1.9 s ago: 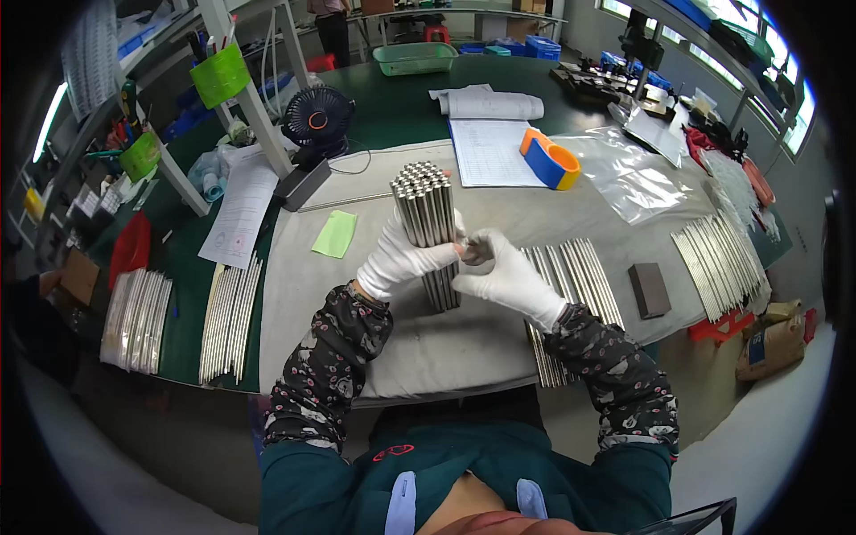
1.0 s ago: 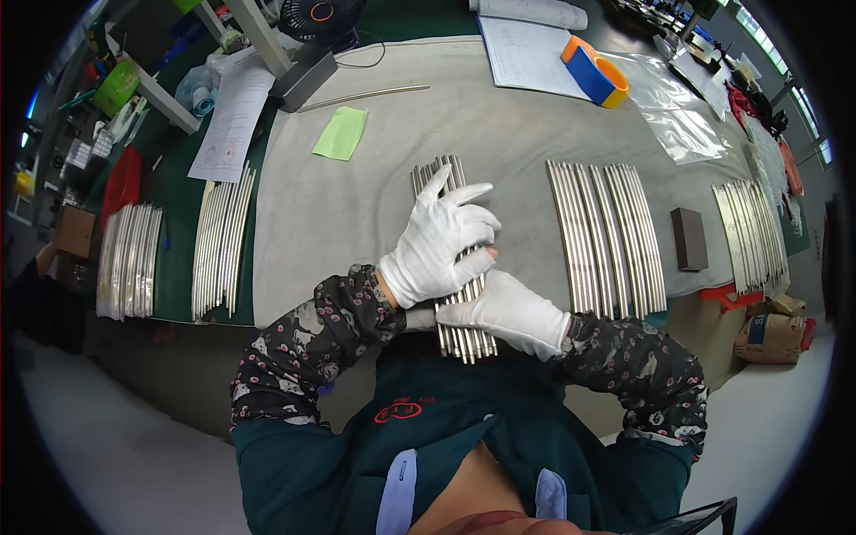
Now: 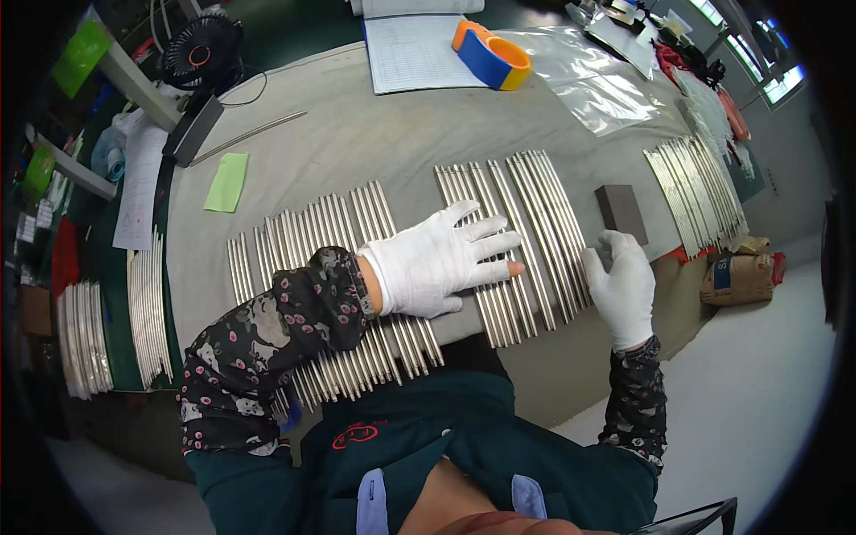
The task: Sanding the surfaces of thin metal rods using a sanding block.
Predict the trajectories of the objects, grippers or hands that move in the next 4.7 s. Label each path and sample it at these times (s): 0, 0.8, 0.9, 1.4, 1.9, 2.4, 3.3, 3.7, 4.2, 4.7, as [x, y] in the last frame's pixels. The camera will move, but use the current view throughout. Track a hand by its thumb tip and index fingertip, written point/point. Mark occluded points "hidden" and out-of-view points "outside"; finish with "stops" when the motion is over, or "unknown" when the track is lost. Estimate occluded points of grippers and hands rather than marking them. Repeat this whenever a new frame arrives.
bundle of thin metal rods: [519, 241] [512, 259] [513, 259] [561, 193] [495, 234] [452, 270] [460, 274] [482, 263] stops
left hand: [456, 307]/[515, 267] [486, 329]/[550, 289] [509, 326]/[567, 302] [605, 206]/[594, 152] [469, 186]/[438, 157] [487, 326]/[507, 262] [464, 274]/[490, 207] [515, 250]/[528, 193] [489, 225]/[503, 172] [503, 219]/[513, 169]
right hand: [590, 248]/[606, 234] [541, 321]/[504, 338] [551, 328]/[506, 341] [529, 257]/[547, 209] [500, 316]/[494, 273] [531, 280]/[540, 255] [529, 323]/[546, 257] [517, 351]/[547, 267] [547, 331]/[576, 271] [543, 327]/[577, 278]

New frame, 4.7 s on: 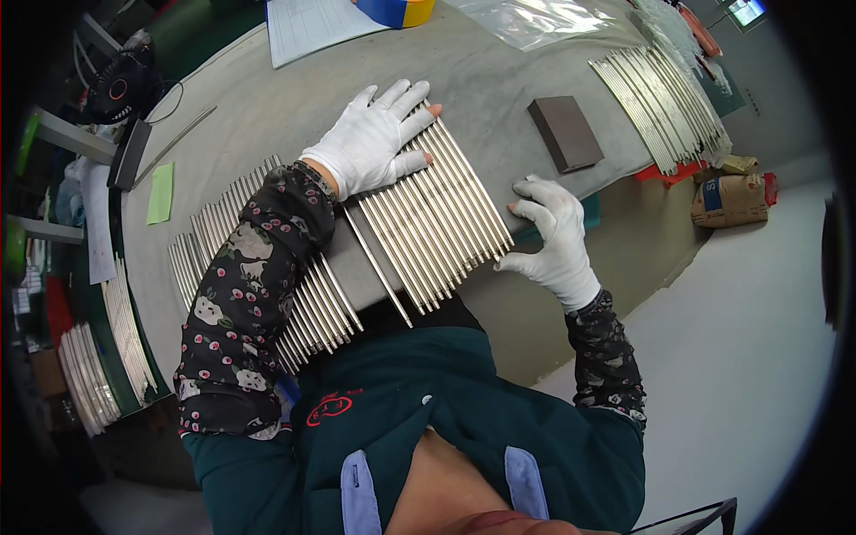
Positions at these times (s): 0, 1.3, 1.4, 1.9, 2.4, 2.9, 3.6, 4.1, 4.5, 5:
dark brown sanding block: [566, 132] [537, 232] [528, 237] [501, 201] [533, 253] [534, 237] [557, 283] [527, 273] [534, 242] [504, 202]
left hand: [428, 158]/[432, 104] [425, 203]/[438, 139] stops
right hand: [496, 267]/[520, 207] [520, 265]/[543, 208] [515, 272]/[533, 216] [494, 237]/[501, 184] [527, 290]/[530, 238] [522, 272]/[538, 219] [547, 306]/[558, 258] [513, 309]/[527, 263] [518, 277]/[534, 226] [497, 240]/[506, 191]

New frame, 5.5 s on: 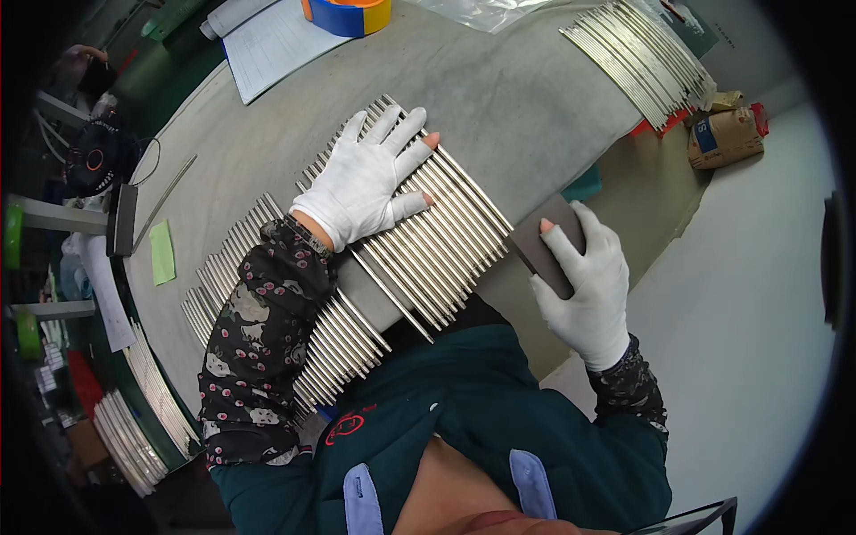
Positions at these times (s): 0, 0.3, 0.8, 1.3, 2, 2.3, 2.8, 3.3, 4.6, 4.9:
dark brown sanding block: [550, 243] [496, 200] [559, 276] [552, 251] [504, 219] [497, 210] [542, 265] [552, 248] [568, 247] [573, 238]
left hand: [431, 200]/[433, 134] [432, 202]/[432, 134] [431, 202]/[431, 135] [417, 214]/[424, 139] [419, 225]/[423, 150] unknown
right hand: [541, 280]/[546, 224] [493, 238]/[493, 185] [553, 302]/[556, 253] [541, 284]/[550, 235] [500, 257]/[499, 203] [497, 249]/[495, 194] [537, 304]/[539, 254] [544, 285]/[550, 233] [564, 282]/[568, 232] [566, 272]/[574, 222]

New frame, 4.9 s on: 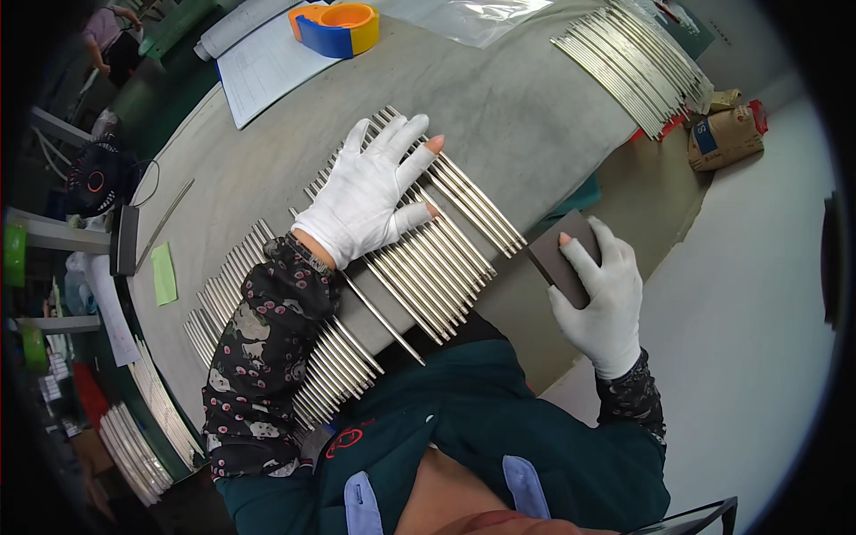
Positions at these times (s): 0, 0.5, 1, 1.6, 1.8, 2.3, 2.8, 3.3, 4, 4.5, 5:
dark brown sanding block: [566, 255] [557, 251] [535, 239] [500, 203] [569, 252] [532, 225] [505, 196] [519, 202] [506, 210] [536, 247] [547, 235]
left hand: [438, 214]/[437, 142] [434, 226]/[437, 161] stops
right hand: [560, 289]/[565, 240] [549, 286]/[558, 236] [529, 276]/[535, 224] [504, 244]/[501, 194] [563, 294]/[562, 243] [529, 257]/[532, 207] [509, 234]/[509, 188] [515, 235]/[515, 188] [503, 244]/[501, 194] [535, 284]/[534, 234] [543, 269]/[549, 220]

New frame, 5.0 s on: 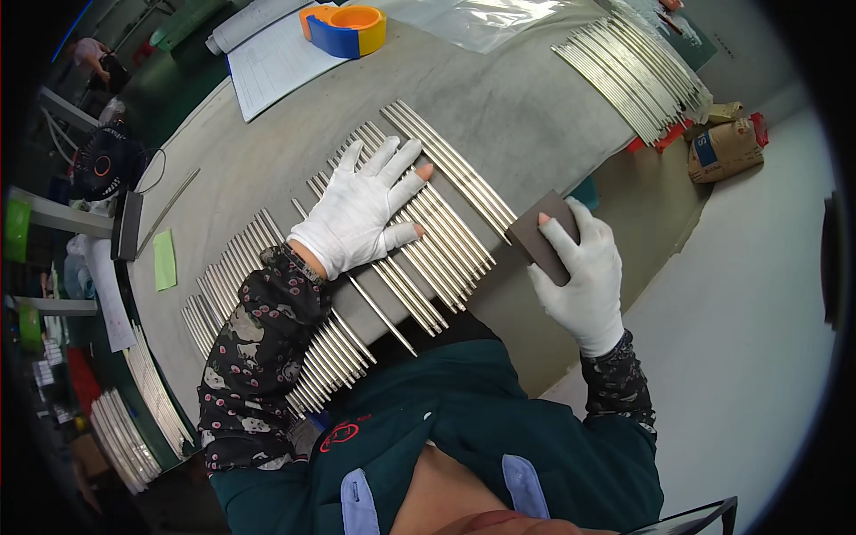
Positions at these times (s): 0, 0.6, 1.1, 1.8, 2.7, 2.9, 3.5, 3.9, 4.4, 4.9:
dark brown sanding block: [543, 235] [533, 258] [523, 253] [480, 229] [504, 246] [539, 258] [479, 240] [499, 260] [502, 258] [528, 268]
left hand: [422, 233]/[429, 165] [407, 246]/[412, 178] unknown
right hand: [539, 268]/[545, 220] [526, 292]/[530, 242] [518, 288]/[520, 237] [485, 266]/[482, 216] [503, 278]/[503, 228] [532, 290]/[537, 241] [483, 275]/[476, 224] [498, 294]/[496, 245] [500, 290]/[500, 239] [525, 300]/[529, 251]

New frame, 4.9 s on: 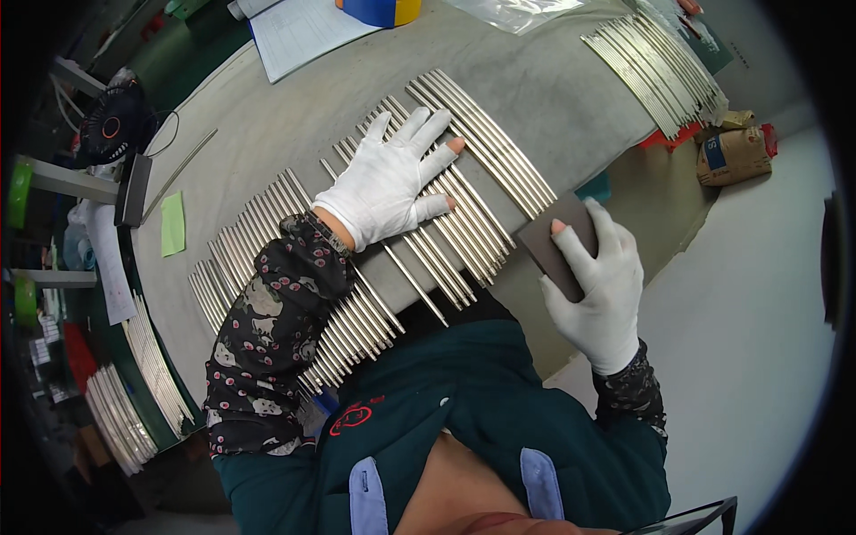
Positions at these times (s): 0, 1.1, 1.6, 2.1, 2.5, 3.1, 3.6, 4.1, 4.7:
dark brown sanding block: [558, 243] [562, 252] [526, 247] [512, 229] [544, 255] [536, 234] [525, 256] [545, 266] [514, 260]
left hand: [453, 206]/[459, 138] [440, 223]/[448, 148] [437, 231]/[444, 155] [440, 227]/[448, 150] [428, 230]/[436, 155] unknown
right hand: [552, 277]/[561, 226] [551, 289]/[560, 237] [519, 281]/[525, 230] [509, 262]/[510, 212] [533, 289]/[544, 237] [527, 270]/[533, 218] [519, 292]/[523, 239] [535, 302]/[538, 253] [508, 295]/[511, 243]

